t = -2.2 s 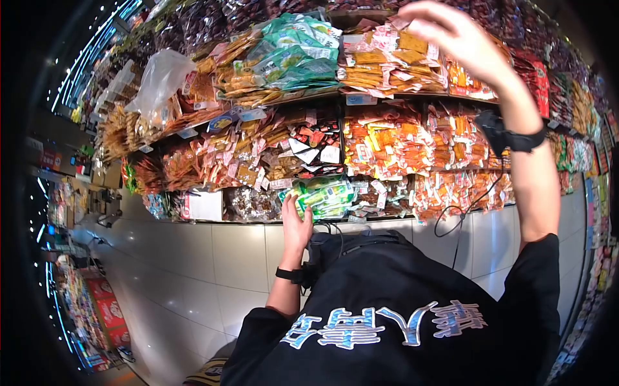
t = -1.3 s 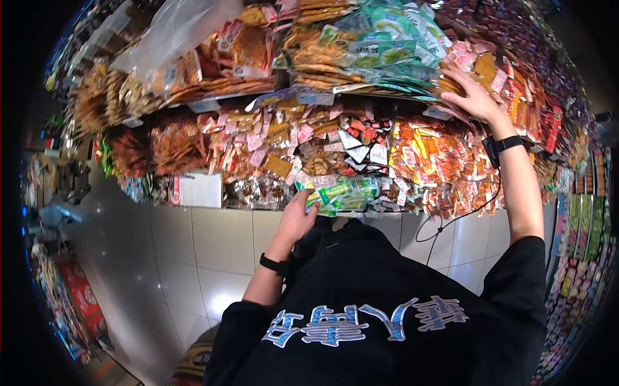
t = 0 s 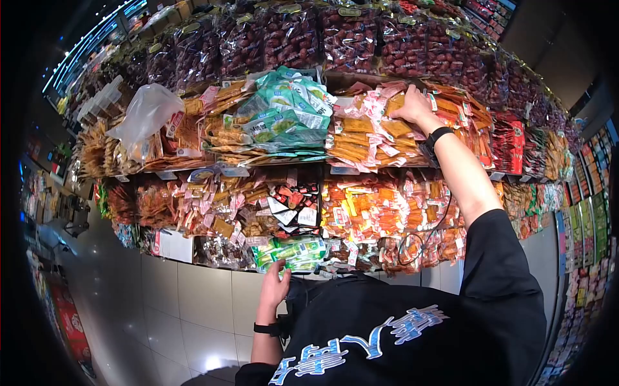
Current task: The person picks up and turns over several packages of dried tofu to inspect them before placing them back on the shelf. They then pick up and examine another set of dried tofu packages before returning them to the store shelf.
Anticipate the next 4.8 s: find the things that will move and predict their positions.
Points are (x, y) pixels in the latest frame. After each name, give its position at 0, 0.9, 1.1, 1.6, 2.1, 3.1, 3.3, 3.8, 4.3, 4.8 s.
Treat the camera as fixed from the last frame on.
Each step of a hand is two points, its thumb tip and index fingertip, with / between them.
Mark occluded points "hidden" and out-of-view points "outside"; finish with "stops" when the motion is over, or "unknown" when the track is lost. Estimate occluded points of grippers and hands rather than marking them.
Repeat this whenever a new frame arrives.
bunch of pink-labeled dried tofu packets: (398, 103) (393, 110) (391, 109) (394, 101) (376, 240) (270, 357) (255, 380) outside (282, 377) (306, 322)
left hand: (289, 271)/(283, 262) (298, 288)/(290, 280) (298, 289)/(290, 280) (305, 289)/(297, 279) (344, 282)/(338, 253) (277, 372)/(273, 350) (255, 384)/(251, 370) outside/(262, 382) outside/(278, 367) (284, 328)/(301, 312)
right hand: (394, 116)/(411, 92) (392, 122)/(401, 99) (391, 121)/(400, 99) (396, 107)/(401, 90) (377, 227)/(363, 206) (306, 353)/(306, 336) outside/(281, 378) outside/(276, 385) (299, 376)/(290, 367) (324, 322)/(315, 301)

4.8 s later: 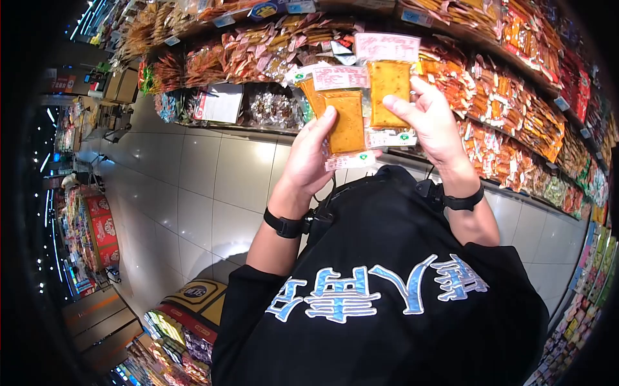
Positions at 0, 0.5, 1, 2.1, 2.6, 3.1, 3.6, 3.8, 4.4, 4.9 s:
bunch of pink-labeled dried tofu packets: (363, 106) (418, 55) (378, 31) (277, 17) (330, 13) (419, 36) (377, 54) (360, 6) outside outside
left hand: (332, 109)/(357, 102) (362, 51)/(397, 52) (343, 71)/(350, 52) (244, 34)/(259, 21) (288, 26)/(308, 16) (387, 58)/(394, 39) (361, 80)/(359, 52) (330, 70)/(328, 40) (255, 65)/(260, 50) (264, 61)/(274, 49)
right hand: (387, 100)/(379, 78) (456, 46)/(445, 36) (406, 6)/(398, 0) (280, 7)/(283, 5) (348, 0)/(337, 0) (438, 28)/(426, 16) (375, 46)/(378, 29) (355, 5)/outside outside outside

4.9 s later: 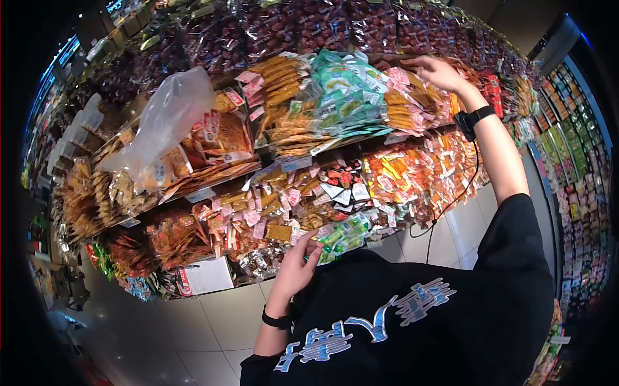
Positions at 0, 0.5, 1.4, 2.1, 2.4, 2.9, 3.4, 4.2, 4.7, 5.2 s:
thick stack of dried tofu packets: hidden hidden (411, 96) (411, 75) (446, 97) (435, 175) (439, 184) (449, 192) (435, 189) (437, 190)
left hand: (319, 251)/(317, 233) (350, 243)/(347, 227) (415, 224)/(406, 212) (419, 228)/(410, 217) (425, 219)/(414, 207) (439, 184)/(430, 169) (445, 197)/(433, 182) (419, 194)/(439, 178) (439, 196)/(430, 178) (447, 194)/(435, 180)
right hand: (417, 74)/(412, 62) (406, 129)/(398, 98) (408, 116)/(400, 98) (413, 77)/(407, 75) (454, 96)/(442, 92) (445, 183)/(439, 156) (452, 185)/(435, 169) (458, 194)/(458, 186) (459, 200)/(452, 187) (447, 189)/(429, 173)

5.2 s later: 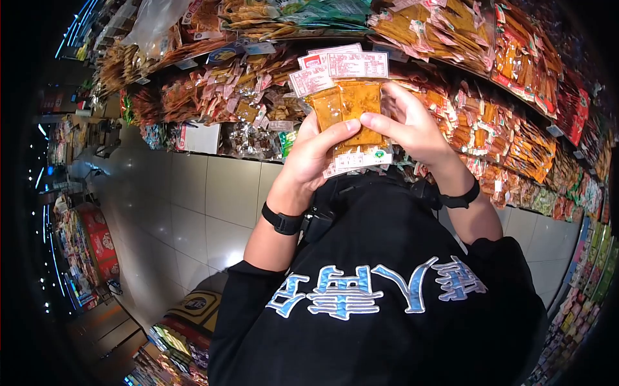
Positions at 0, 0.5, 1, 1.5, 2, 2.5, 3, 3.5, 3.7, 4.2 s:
thick stack of dried tofu packets: (348, 112) (352, 116) (362, 116) (353, 118) (354, 118) (358, 111) (365, 102) stops
left hand: (354, 122)/(359, 98) (352, 121)/(359, 102) (334, 110)/(353, 98) (353, 112)/(353, 95) (337, 105)/(348, 94) (330, 104)/(339, 93) (333, 101)/(340, 88) (340, 109)/(356, 98) (342, 109)/(351, 99) (355, 116)/(352, 92)
right hand: (365, 117)/(357, 86) (370, 121)/(355, 98) (410, 94)/(396, 75) (357, 122)/(363, 88) (359, 130)/(349, 105) (378, 118)/(367, 96) (415, 96)/(403, 75) (391, 94)/(378, 78) (385, 106)/(372, 84) (353, 113)/(377, 72)

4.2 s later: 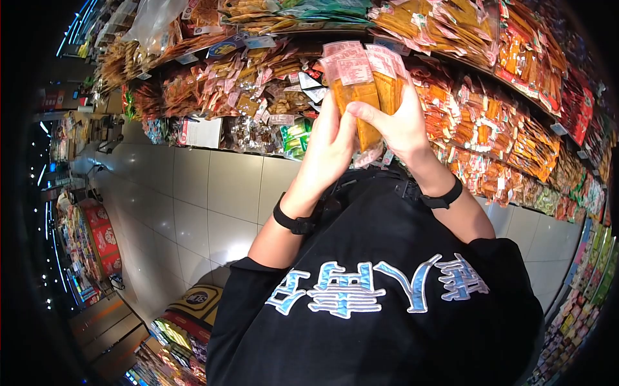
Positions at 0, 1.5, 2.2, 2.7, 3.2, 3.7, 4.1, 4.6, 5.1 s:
thick stack of dried tofu packets: (364, 98) (357, 134) (203, 239) (216, 244) (280, 171) (238, 150) (245, 122) (244, 126) (250, 132)
left hand: (353, 108)/(351, 84) (340, 130)/(343, 105) (204, 227)/(218, 207) (232, 231)/(244, 215) (299, 185)/(299, 165) (256, 154)/(256, 154) (263, 120)/(262, 126) (263, 120)/(258, 126) (263, 154)/(265, 150)
right hand: (352, 106)/(376, 64) (387, 101)/(379, 85) (260, 184)/(257, 165) (237, 234)/(234, 210) (296, 167)/(300, 157) (279, 167)/(286, 160) (281, 171)/(289, 167) (269, 169)/(276, 165) (306, 181)/(308, 174)

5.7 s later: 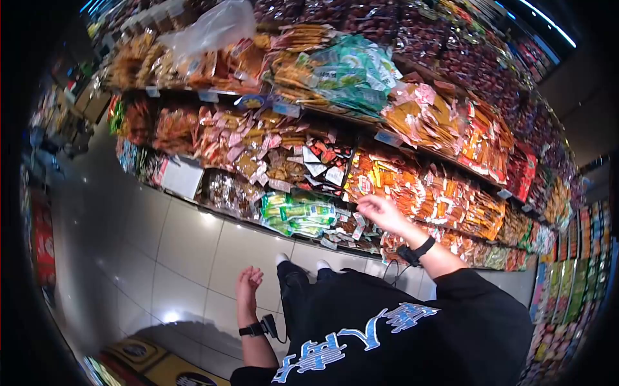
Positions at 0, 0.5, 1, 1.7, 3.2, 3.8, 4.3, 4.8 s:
small stack of dried tofu packets: hidden (442, 112) (440, 111) (434, 195) (284, 338) (278, 336) (278, 349) (273, 356)
left hand: (248, 271)/(252, 267) (226, 253)/(230, 251) (259, 255)/(261, 250) (362, 253)/(357, 234) (283, 339)/(297, 328) (278, 359)/(295, 338) (277, 363)/(294, 341) (275, 373)/(285, 343)
right hand: (362, 210)/(358, 203) (445, 131)/(448, 114) (445, 122)/(446, 106) (437, 207)/(424, 195) (300, 348)/(298, 325) outside outside outside

